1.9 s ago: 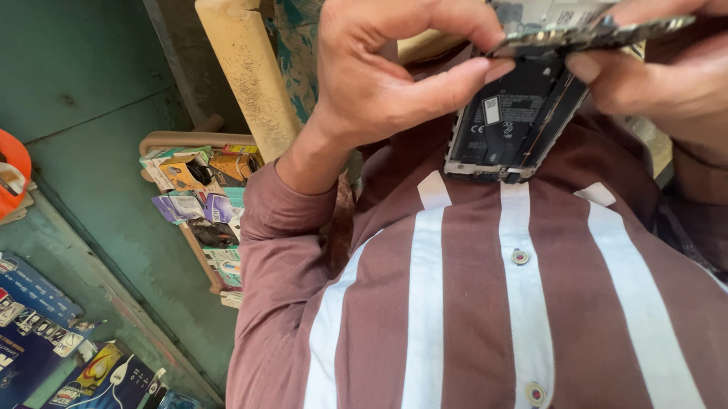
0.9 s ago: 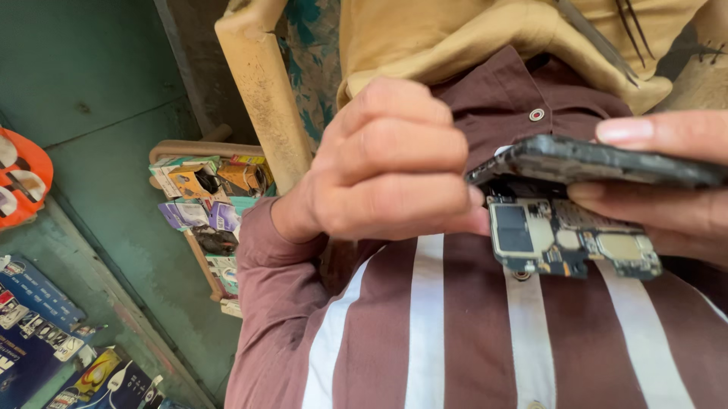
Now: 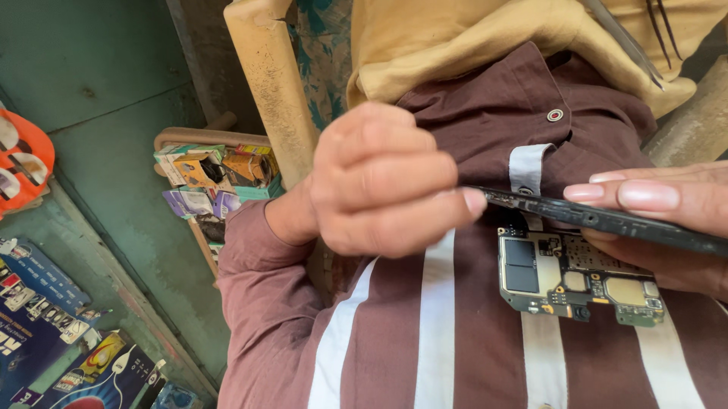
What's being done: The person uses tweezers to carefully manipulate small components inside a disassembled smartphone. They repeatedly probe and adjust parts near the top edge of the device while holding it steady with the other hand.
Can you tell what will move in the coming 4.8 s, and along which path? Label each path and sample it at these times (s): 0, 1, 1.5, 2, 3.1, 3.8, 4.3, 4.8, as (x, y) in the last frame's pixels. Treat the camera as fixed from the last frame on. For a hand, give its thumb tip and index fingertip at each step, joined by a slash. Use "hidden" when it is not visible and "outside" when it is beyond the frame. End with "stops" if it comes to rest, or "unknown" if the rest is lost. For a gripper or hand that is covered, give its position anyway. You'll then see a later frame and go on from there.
left hand: (470, 191)/(483, 201) (466, 210)/(496, 226) stops
right hand: (636, 195)/(604, 203) (632, 196)/(600, 201) (598, 181)/(559, 168) (631, 194)/(603, 196) (627, 194)/(595, 191) (622, 185)/(587, 178) (623, 192)/(594, 197) (616, 183)/(585, 183)

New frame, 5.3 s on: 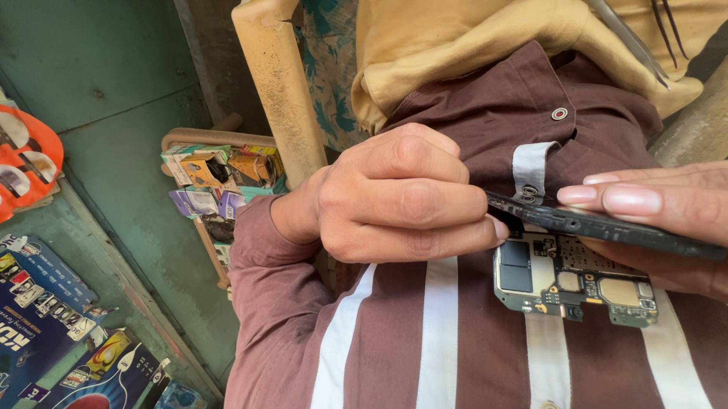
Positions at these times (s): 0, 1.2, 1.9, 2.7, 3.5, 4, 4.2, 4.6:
right hand: (635, 198)/(602, 203) (627, 192)/(600, 204) (625, 195)/(596, 201) (650, 204)/(618, 209) (632, 195)/(604, 209) (638, 208)/(608, 209) (634, 214)/(606, 205) (636, 201)/(606, 214)

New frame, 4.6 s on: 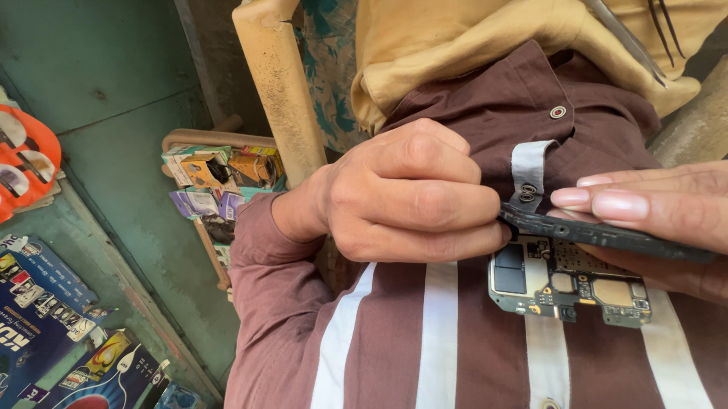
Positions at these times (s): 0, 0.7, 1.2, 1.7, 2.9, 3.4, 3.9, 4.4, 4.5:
right hand: (639, 199)/(608, 212) (630, 196)/(601, 206) (627, 195)/(603, 208) (626, 193)/(600, 203) (617, 197)/(598, 210) (621, 197)/(591, 201) (616, 198)/(588, 208) (623, 199)/(600, 212) (626, 201)/(601, 212)

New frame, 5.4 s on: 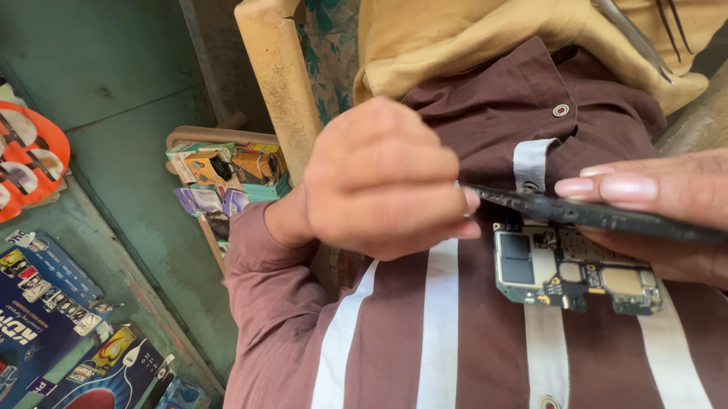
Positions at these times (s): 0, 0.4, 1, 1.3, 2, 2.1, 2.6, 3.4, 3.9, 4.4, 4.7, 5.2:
disassembled black smartphone: (594, 215) (590, 207) (572, 219) (554, 213) (544, 215) (543, 214) (542, 214) (541, 217) (542, 217) (539, 219) stops
phone circuit board: (577, 269) (575, 265) (550, 272) (539, 264) (529, 258) (528, 257) (527, 255) (526, 259) stops
left hand: (482, 218)/(480, 198) (477, 187)/(488, 203) (474, 204)/(492, 217) (469, 215)/(484, 229) (470, 208)/(491, 207) (470, 210)/(490, 207) (469, 214)/(487, 206) (467, 217)/(485, 202) (461, 217)/(489, 202) (457, 229)/(485, 208) (457, 230)/(483, 212) (456, 228)/(475, 212)
right hand: (626, 181)/(601, 193) (623, 190)/(592, 188) (599, 244)/(596, 186) (566, 243)/(594, 195) (567, 247)/(576, 208) (557, 247)/(580, 208) (553, 248)/(572, 208) (571, 259)/(579, 222) (567, 251)/(572, 225) (561, 245)/(577, 226) (553, 236)/(565, 220) (559, 242)/(569, 227)

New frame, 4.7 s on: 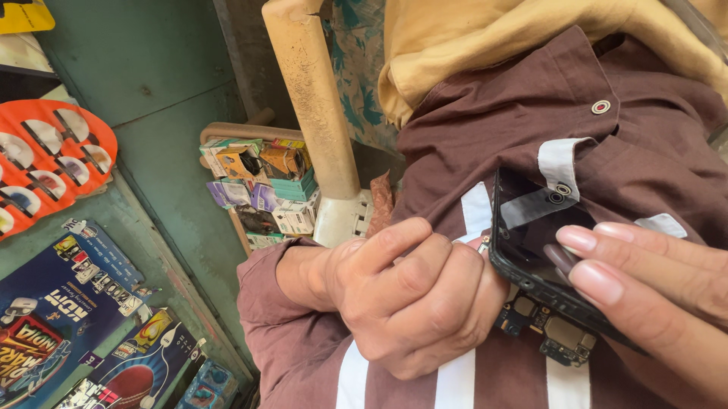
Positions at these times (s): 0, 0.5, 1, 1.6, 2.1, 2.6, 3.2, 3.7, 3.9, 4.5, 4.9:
disassembled black smartphone: (557, 253) (555, 255) (557, 251) (562, 264) (564, 274) (579, 269) (582, 264) (578, 263) (577, 266) (566, 255) (568, 266)
phone circuit board: (537, 307) (536, 308) (538, 307) (532, 311) (542, 335) (556, 330) (555, 313) (550, 312) (549, 315) (541, 306) (542, 318)
metal tweezers: outside outside outside outside outside (614, 181) outside (410, 400) (399, 400) outside outside
left hand: (460, 275)/(487, 261) (459, 271)/(479, 258) (456, 270)/(477, 255) (428, 246)/(424, 145) unknown
right hand: (576, 273)/(588, 264) (583, 279)/(592, 270) (576, 271)/(586, 251) (602, 302)/(593, 266) (605, 322)/(604, 282) (618, 312)/(623, 272) (589, 275)/(626, 248) (614, 280)/(625, 258) (611, 282)/(607, 252) (616, 283)/(592, 245) (603, 294)/(600, 268)

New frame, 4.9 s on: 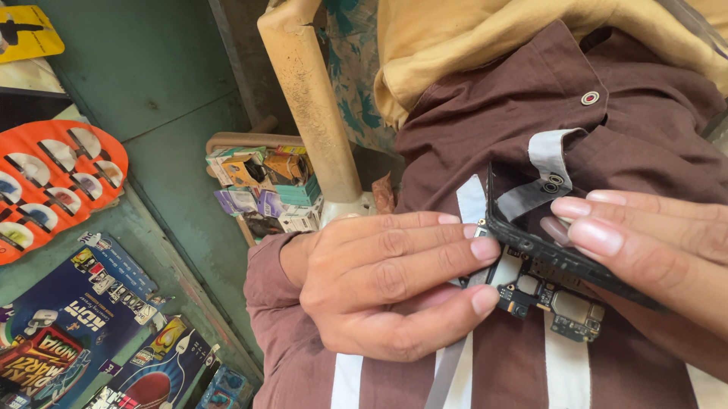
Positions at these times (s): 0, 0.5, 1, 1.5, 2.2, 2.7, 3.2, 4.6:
disassembled black smartphone: (557, 233) (556, 235) (554, 239) (563, 237) (568, 241) (566, 243) (562, 243) (588, 228)
phone circuit board: (535, 284) (533, 287) (535, 295) (542, 292) (541, 290) (538, 292) (536, 292) (565, 282)
metal tweezers: (455, 347) (455, 344) (433, 351) (375, 243) (374, 212) (375, 213) (371, 217) (367, 241)
left hand: (459, 271)/(478, 289) (454, 263)/(470, 283) (475, 272)/(478, 275) (456, 255)/(463, 240) (441, 245)/(426, 226) (438, 241)/(425, 225) (434, 239)/(419, 226) (440, 247)/(449, 243)
right hand: (593, 259)/(585, 230) (566, 265)/(582, 232) (569, 270)/(584, 241) (614, 277)/(611, 242) (600, 263)/(599, 220) (586, 262)/(598, 225) (577, 260)/(594, 223) (629, 213)/(599, 204)

